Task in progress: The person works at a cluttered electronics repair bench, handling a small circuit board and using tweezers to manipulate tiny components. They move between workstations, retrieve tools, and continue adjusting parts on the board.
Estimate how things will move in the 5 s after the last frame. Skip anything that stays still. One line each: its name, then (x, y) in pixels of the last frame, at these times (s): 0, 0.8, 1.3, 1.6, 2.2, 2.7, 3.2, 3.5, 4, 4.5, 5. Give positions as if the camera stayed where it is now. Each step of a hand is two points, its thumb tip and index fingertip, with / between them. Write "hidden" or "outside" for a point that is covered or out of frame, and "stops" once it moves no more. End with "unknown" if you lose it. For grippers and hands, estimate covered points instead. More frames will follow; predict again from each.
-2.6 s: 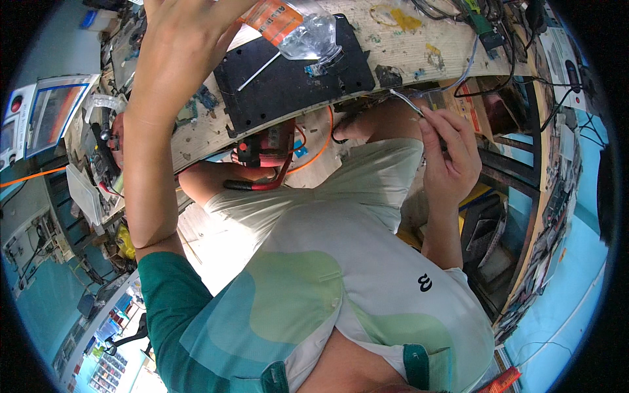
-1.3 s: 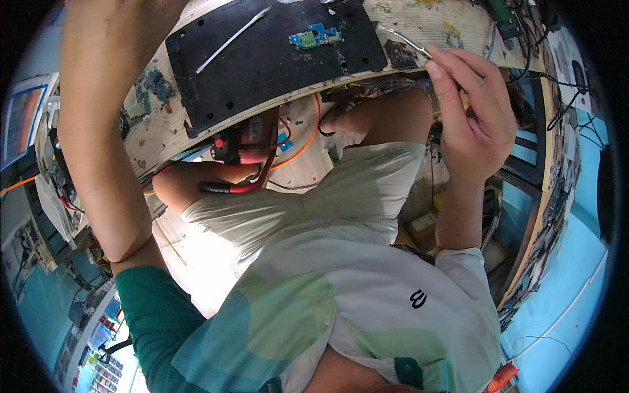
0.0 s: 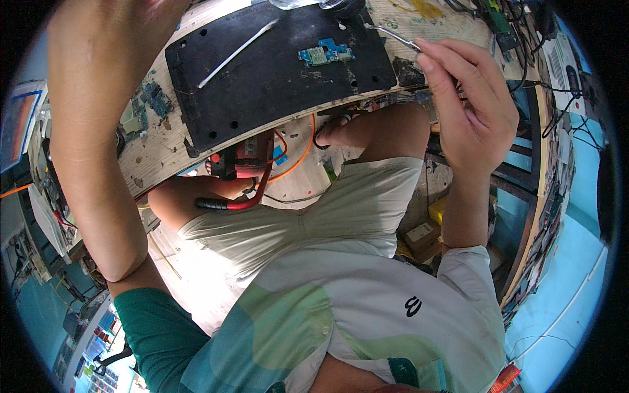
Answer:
curved metal tweezers: (408, 43) (402, 41) (414, 62) (424, 72) (427, 80) (405, 82) (399, 86) (398, 85) (396, 83) (409, 88) (403, 85)
right hand: (425, 59)/(427, 42) (420, 60)/(420, 40) (433, 81)/(433, 64) (438, 89)/(442, 72) (439, 95)/(443, 77) (426, 101)/(424, 75) (420, 106)/(413, 77) (420, 104)/(410, 79) (420, 101)/(408, 76) (423, 104)/(420, 83) (425, 104)/(412, 79)

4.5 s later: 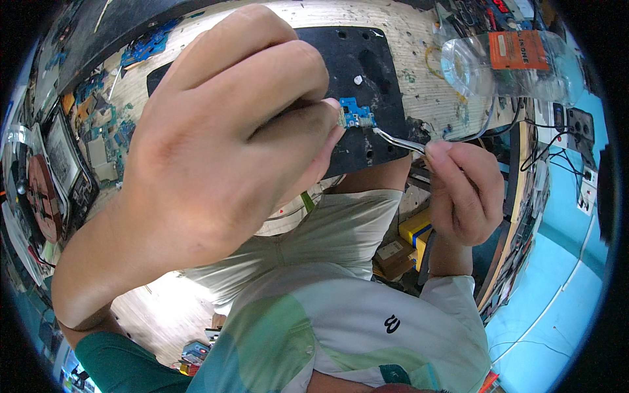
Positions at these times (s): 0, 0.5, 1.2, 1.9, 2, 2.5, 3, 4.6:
curved metal tweezers: (413, 146) (408, 143) (411, 140) (417, 122) (416, 124) (410, 137) (405, 133) (412, 141)
left hand: (308, 144)/(335, 104) (307, 142)/(336, 103) (313, 137)/(341, 98) (317, 123)/(340, 94) (301, 125)/(326, 93) (291, 144)/(323, 98) (286, 146)/(327, 96) (282, 159)/(325, 102)
right hand: (422, 161)/(428, 148) (423, 161)/(422, 145) (425, 158)/(424, 141) (435, 146)/(441, 123) (436, 149)/(440, 126) (425, 161)/(429, 141) (423, 160)/(421, 135) (417, 156)/(416, 128)

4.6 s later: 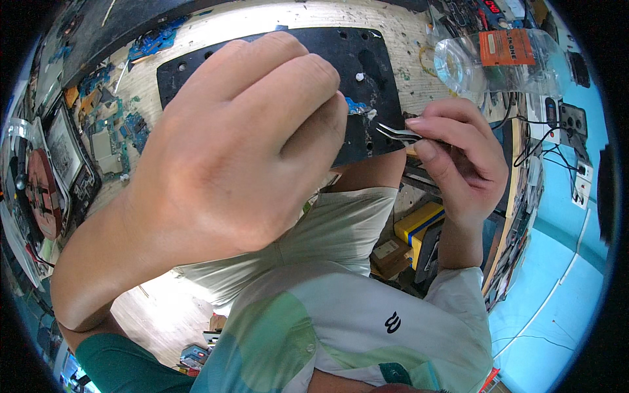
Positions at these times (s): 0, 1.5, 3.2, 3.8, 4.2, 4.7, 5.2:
curved metal tweezers: (408, 136) (391, 125) (394, 135) (389, 126) (394, 132) (390, 120) (397, 129)
left hand: (285, 153)/(328, 97) (281, 159)/(319, 108) (284, 174)/(322, 117) (284, 165)/(322, 110) stops
right hand: (413, 149)/(412, 123) (405, 139)/(405, 120) (408, 152)/(409, 131) (401, 142)/(397, 118) (405, 146)/(402, 120) (407, 140)/(406, 116) (409, 145)/(409, 122)

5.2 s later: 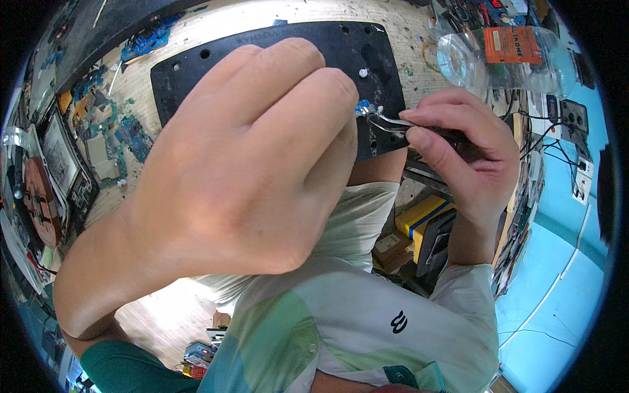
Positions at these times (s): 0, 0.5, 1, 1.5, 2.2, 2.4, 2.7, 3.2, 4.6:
left hand: (287, 165)/(328, 108) (282, 170)/(329, 109) (288, 166)/(328, 108) (285, 165)/(330, 105) (285, 163)/(329, 107) (280, 161)/(329, 100) (274, 163)/(326, 101) (280, 164)/(326, 103) unknown

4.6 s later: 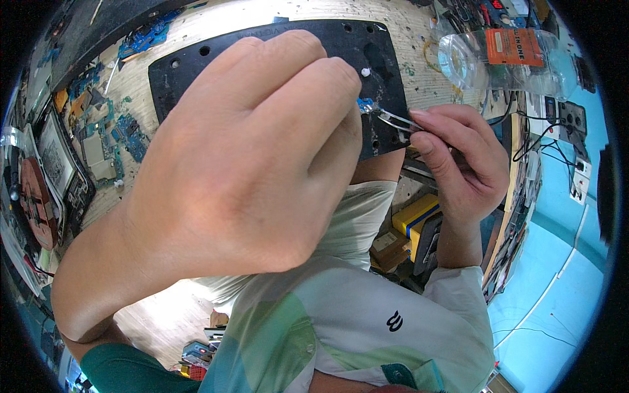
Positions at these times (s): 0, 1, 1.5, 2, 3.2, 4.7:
curved metal tweezers: (407, 125) (404, 126) (406, 122) (403, 122) (426, 121) hidden
right hand: (409, 142)/(417, 113) (410, 138)/(418, 118) (412, 138)/(418, 114) (410, 136)/(414, 114) (431, 137)/(430, 110) (466, 160)/(418, 108)

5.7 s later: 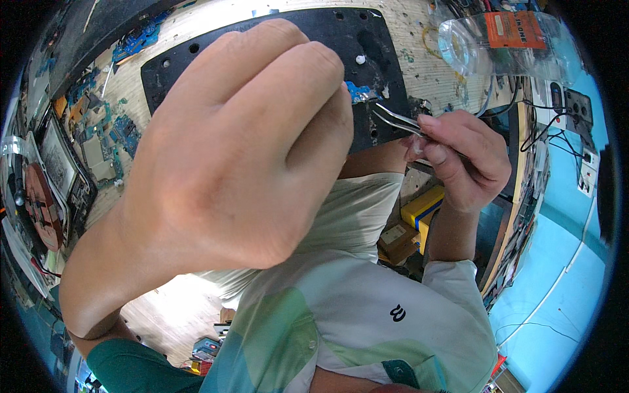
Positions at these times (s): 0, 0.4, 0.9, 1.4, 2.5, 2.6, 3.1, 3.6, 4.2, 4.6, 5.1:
curved metal tweezers: (413, 126) (410, 120) (404, 112) (403, 111) (409, 118) (407, 116) (402, 113) (404, 119) stops
left hand: (289, 142)/(344, 78) (284, 145)/(342, 79) (293, 138)/(342, 79) (303, 145)/(340, 83) (288, 148)/(345, 81) stops
right hand: (413, 154)/(420, 112) (417, 147)/(418, 109) (425, 132)/(409, 104) (432, 124)/(406, 102) (424, 134)/(413, 106) (423, 133)/(412, 105) (417, 133)/(405, 102) (426, 137)/(410, 111) (423, 134)/(413, 105) (422, 135)/(408, 106) (420, 136)/(413, 109)

